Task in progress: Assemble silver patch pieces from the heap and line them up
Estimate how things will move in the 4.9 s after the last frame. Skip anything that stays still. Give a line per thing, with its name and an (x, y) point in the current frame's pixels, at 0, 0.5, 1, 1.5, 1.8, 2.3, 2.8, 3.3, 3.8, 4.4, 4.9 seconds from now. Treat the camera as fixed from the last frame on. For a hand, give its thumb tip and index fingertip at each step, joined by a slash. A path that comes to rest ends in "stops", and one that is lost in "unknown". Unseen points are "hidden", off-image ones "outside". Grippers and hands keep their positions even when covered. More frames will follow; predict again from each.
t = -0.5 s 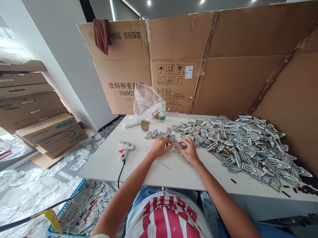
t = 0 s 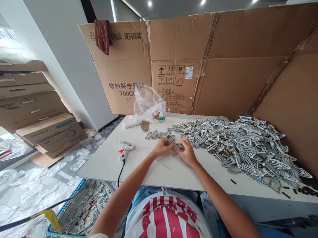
silver leaf-shaped patch: (179, 147) (179, 146) (179, 146) (180, 147) (179, 147) (179, 148) (175, 150) (171, 149) (155, 142) stops
silver leaf-shaped patch: (149, 136) (149, 136) (149, 135) (148, 140) (147, 140) (147, 141) (148, 143) stops
left hand: (176, 145)/(171, 147) (165, 136)/(163, 138) (151, 135)/(152, 134) (150, 142)/(151, 141) (150, 141)/(150, 141) (150, 138)/(150, 137) (171, 153)/(172, 151) (167, 151)/(169, 149) (155, 145)/(155, 145) (162, 147)/(160, 147) (167, 154)/(168, 152)
right hand: (173, 147)/(176, 145) (183, 142)/(184, 142) (177, 147)/(178, 145) (177, 147)/(179, 147) (176, 147)/(178, 149) (175, 148)/(178, 149) (172, 152)/(174, 152) (172, 149)/(173, 148) (185, 142)/(183, 142) (189, 142)/(187, 137) (190, 142)/(187, 138)

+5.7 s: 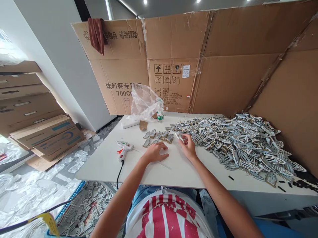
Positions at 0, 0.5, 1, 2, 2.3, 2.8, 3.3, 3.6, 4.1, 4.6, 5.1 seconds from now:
silver leaf-shaped patch: (181, 138) (180, 138) (179, 138) (179, 138) (179, 138) (179, 138) (179, 138) (179, 138) (177, 137) (173, 144) (172, 146)
right hand: (179, 139)/(182, 135) (178, 140)/(181, 135) (178, 140)/(182, 136) (178, 140)/(181, 136) (178, 140)/(182, 136) (178, 140)/(181, 136) (178, 140)/(181, 136) (179, 139)/(181, 136) (177, 141)/(177, 132) (173, 147)/(173, 139) (170, 152)/(170, 144)

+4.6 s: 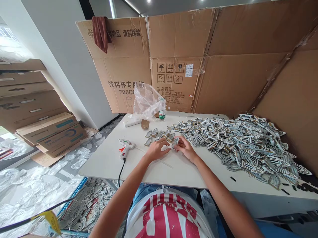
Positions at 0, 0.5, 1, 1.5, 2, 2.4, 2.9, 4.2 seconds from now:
right hand: (174, 146)/(174, 138) (172, 151)/(172, 143) (172, 152)/(171, 144) (171, 152)/(171, 144) (173, 147)/(172, 145) (173, 148)/(172, 145) (176, 144)/(176, 142) (177, 144)/(176, 142)

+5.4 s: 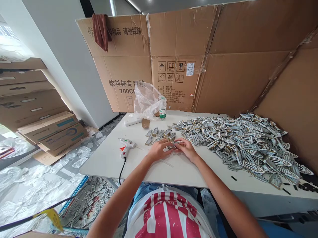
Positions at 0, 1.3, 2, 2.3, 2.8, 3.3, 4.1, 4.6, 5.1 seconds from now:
silver leaf-shaped patch: (172, 146) (157, 138) (158, 138) (158, 138) (158, 139) stops
silver leaf-shaped patch: hidden hidden hidden hidden (197, 137) (198, 137) (193, 136) (182, 135) (181, 143)
left hand: (173, 149)/(174, 147) (157, 142)/(156, 140) (157, 143)/(156, 142) (157, 143)/(156, 142) (157, 143)/(156, 141) (159, 140)/(158, 139) (170, 152)/(171, 150) (168, 145)/(169, 147) (169, 141)/(169, 143)
right hand: (175, 144)/(174, 142) (186, 135)/(186, 137) (189, 135)/(190, 137) (192, 136)/(192, 136) (195, 140)/(197, 135) (198, 140)/(199, 135) (190, 136)/(193, 131) (181, 139)/(182, 134) (180, 139)/(180, 137)

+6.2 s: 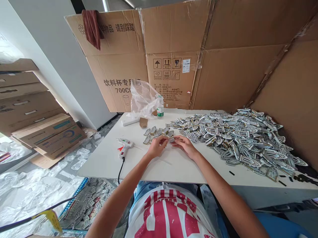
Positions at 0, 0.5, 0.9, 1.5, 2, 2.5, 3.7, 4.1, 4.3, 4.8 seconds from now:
silver leaf-shaped patch: (171, 139) (170, 139) (172, 140) (173, 140) (173, 140) (171, 142) (179, 139) (173, 136) (161, 126) (144, 128)
right hand: (175, 140)/(173, 138) (174, 142)/(172, 137) (173, 142)/(172, 140) (175, 139)/(175, 138) (174, 139)/(175, 138) (173, 142)/(174, 140) (177, 137)/(179, 136) (175, 134)/(176, 133) (169, 127)/(169, 122) (157, 128)/(151, 125)

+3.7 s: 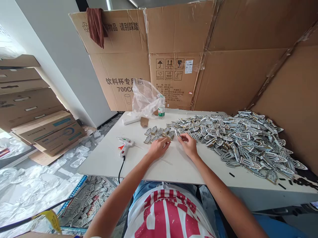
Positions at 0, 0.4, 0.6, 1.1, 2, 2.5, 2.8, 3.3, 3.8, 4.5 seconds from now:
silver leaf-shaped patch: (182, 138) (177, 135) (165, 125) (146, 127) (130, 130) (129, 140) (130, 143) (132, 143) (133, 140) (133, 140)
right hand: (178, 137)/(179, 137) (176, 134)/(177, 133) (170, 127)/(170, 122) (158, 128)/(152, 125) (144, 132)/(141, 127) (143, 138)/(144, 133) (145, 139)/(146, 134) (150, 138)/(148, 135) (149, 138)/(147, 137) (175, 127)/(174, 124)

